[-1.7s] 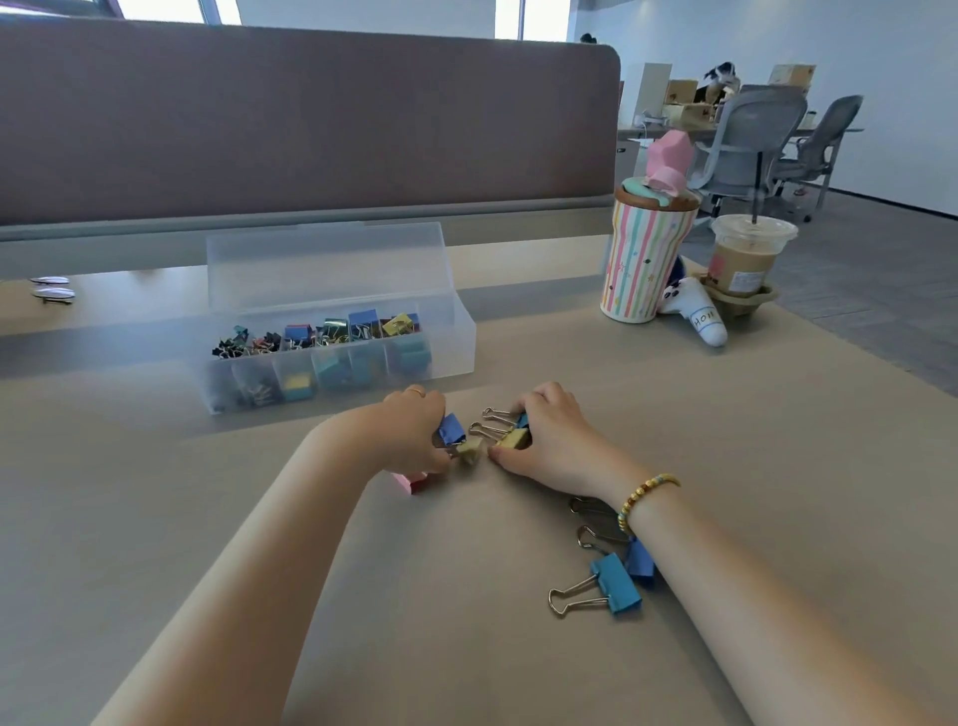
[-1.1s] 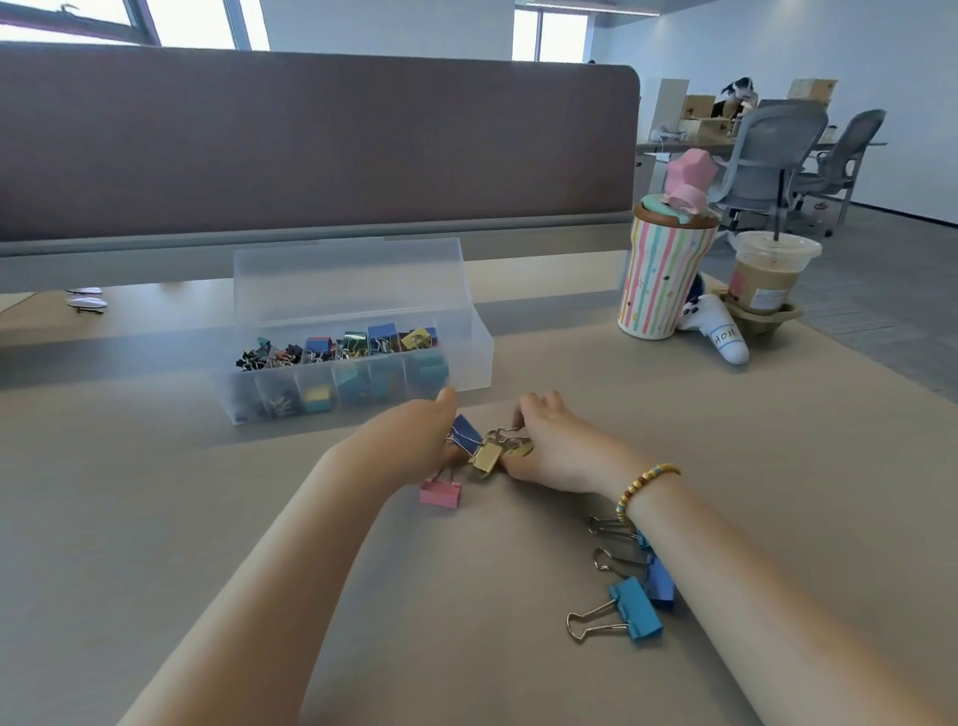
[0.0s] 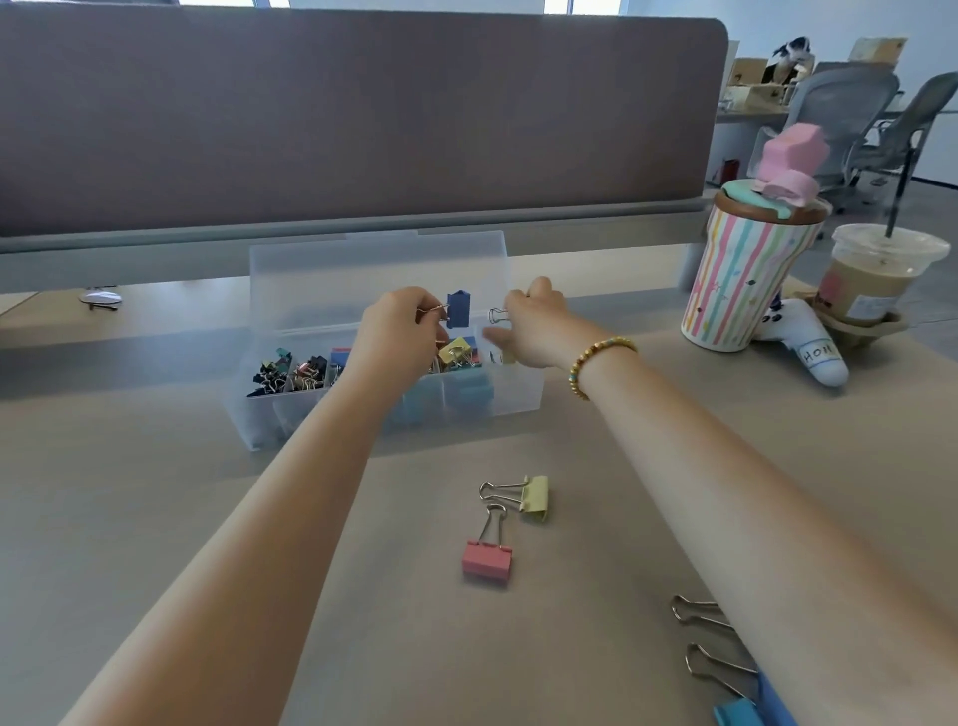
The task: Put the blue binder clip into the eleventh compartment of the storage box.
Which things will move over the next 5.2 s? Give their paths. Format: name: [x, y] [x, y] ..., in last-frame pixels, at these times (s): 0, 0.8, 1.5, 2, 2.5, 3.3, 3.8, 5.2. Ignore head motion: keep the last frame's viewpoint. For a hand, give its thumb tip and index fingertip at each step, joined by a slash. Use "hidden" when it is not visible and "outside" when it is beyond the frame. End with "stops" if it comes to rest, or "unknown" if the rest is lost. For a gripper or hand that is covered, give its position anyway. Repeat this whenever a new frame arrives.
dark blue binder clip: [457, 310] [501, 316] [497, 357] [497, 357] [497, 357] hidden hidden hidden
yellow binder clip: [530, 495] [530, 495] [530, 493] [522, 348] [512, 353] hidden hidden hidden
pink binder clip: [486, 558] [486, 558] [486, 558] [476, 411] [469, 304] [507, 360] stops
bunch of yellow and teal binder clips: [501, 337] [515, 395] stops
blue binder clip: [771, 701] [771, 701] [771, 701] [771, 701] [771, 701] [771, 701] [771, 701] [661, 545]
teal binder clip: [726, 617] [726, 617] [726, 617] [726, 617] [726, 617] [726, 617] [726, 617] [622, 515]
teal binder clip: [738, 716] [738, 716] [738, 716] [738, 716] [738, 716] [738, 716] [648, 595] [559, 492]
left hand: [431, 303]/[443, 310] [467, 310]/[484, 315] [531, 541]/[456, 527] [497, 404]/[468, 426] [471, 295]/[455, 322] [669, 535]/[625, 455] [701, 644]/[643, 516] [588, 511]/[581, 496]
right hand: [491, 329]/[507, 310] [540, 292]/[528, 319] [542, 491]/[541, 458] [526, 349]/[538, 365] [520, 274]/[521, 316] [689, 462]/[656, 473] [705, 590]/[668, 525] [606, 556]/[617, 472]

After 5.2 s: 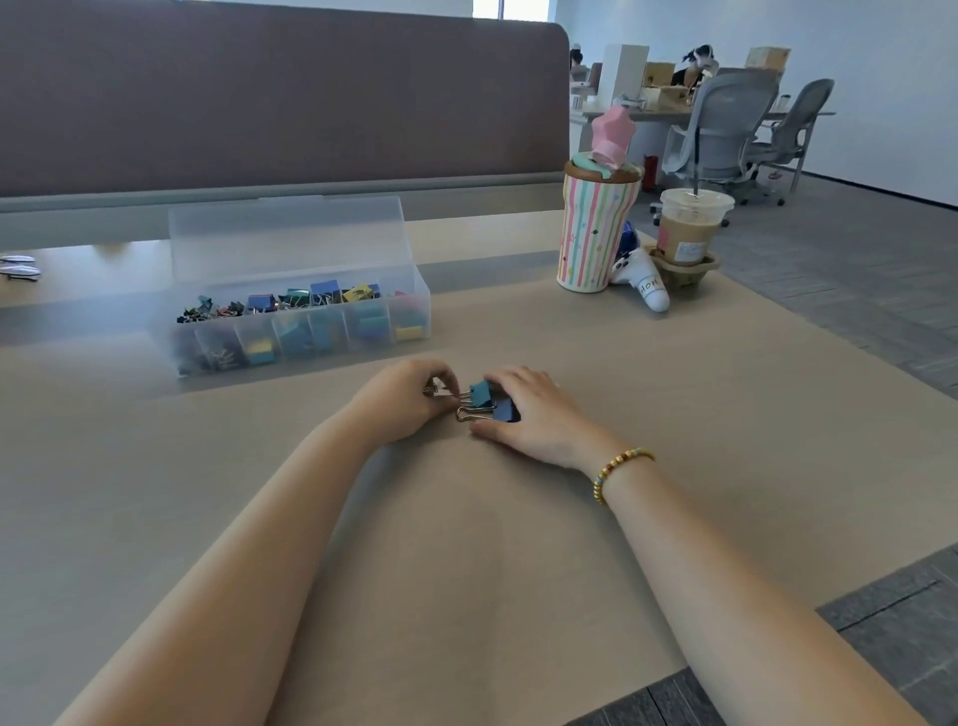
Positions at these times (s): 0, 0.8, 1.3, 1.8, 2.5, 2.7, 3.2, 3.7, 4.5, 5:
blue binder clip: [503, 409] [457, 270] [395, 277] [401, 277] [403, 275] [404, 271] [389, 281] [396, 288] stops
teal binder clip: [479, 394] [358, 234] [356, 236] [366, 240] [373, 243] [373, 243] [364, 240] [388, 247] [408, 291] [408, 291]
teal binder clip: [437, 388] [337, 250] [343, 249] [348, 253] [353, 255] [354, 256] [343, 249] [359, 256] [372, 257] [381, 259]
left hand: [457, 397]/[454, 390] [351, 248]/[345, 278] [343, 243]/[346, 263] [349, 245]/[352, 267] [355, 245]/[356, 267] [355, 246]/[356, 267] [345, 238]/[347, 263] [364, 245]/[370, 268] [350, 248]/[353, 239] [360, 250]/[355, 242]
right hand: [465, 422]/[481, 370] [434, 266]/[440, 266] [390, 258]/[388, 255] [420, 267]/[396, 273] [410, 276]/[406, 263] [407, 272]/[406, 260] [399, 246]/[410, 259] [391, 226]/[380, 232] [400, 267]/[393, 273] [406, 233]/[404, 247]

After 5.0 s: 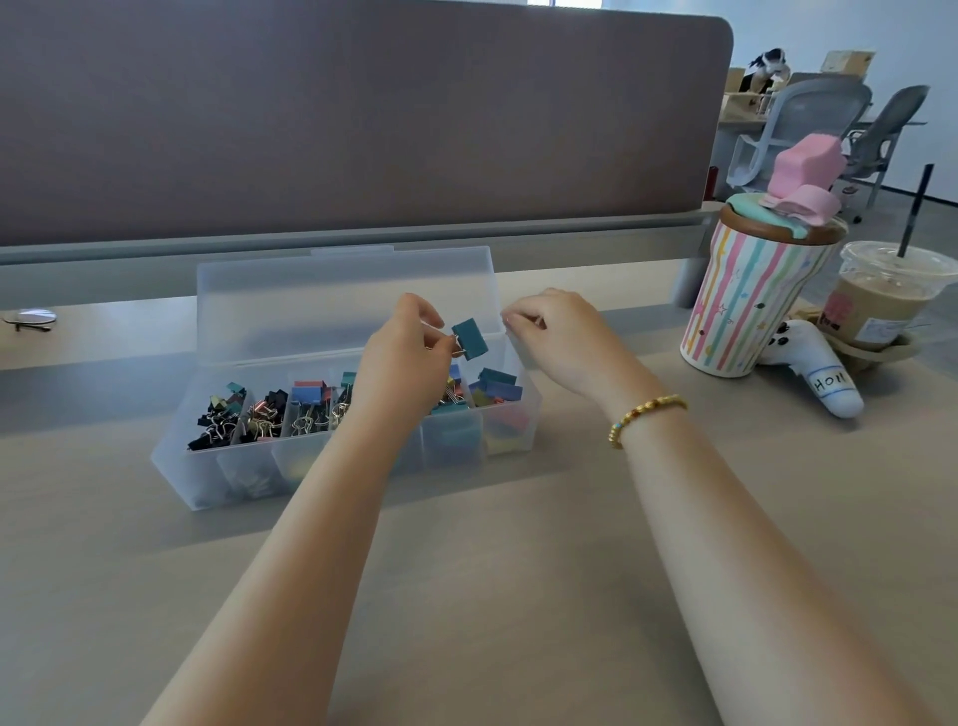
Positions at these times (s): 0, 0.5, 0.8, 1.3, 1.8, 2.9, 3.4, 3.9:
clear plastic storage box: [349, 395] [349, 395] [349, 395] [349, 395] [356, 402] [332, 575] [340, 617] [337, 571]
teal binder clip: [469, 338] [491, 338] [474, 372] [471, 368] [468, 370] [468, 370] hidden hidden
left hand: [443, 329]/[438, 319] [424, 321]/[445, 327] [421, 360]/[466, 355] [373, 343]/[407, 322] [210, 335]/[208, 346] [144, 477]/[175, 459] [293, 570]/[272, 509] [320, 618]/[253, 521]
right hand: [508, 309]/[500, 323] [493, 315]/[493, 328] [473, 341]/[480, 348] [501, 338]/[472, 345] [478, 313]/[496, 298] [534, 402]/[525, 410] [498, 468]/[490, 446] [385, 590]/[417, 489]

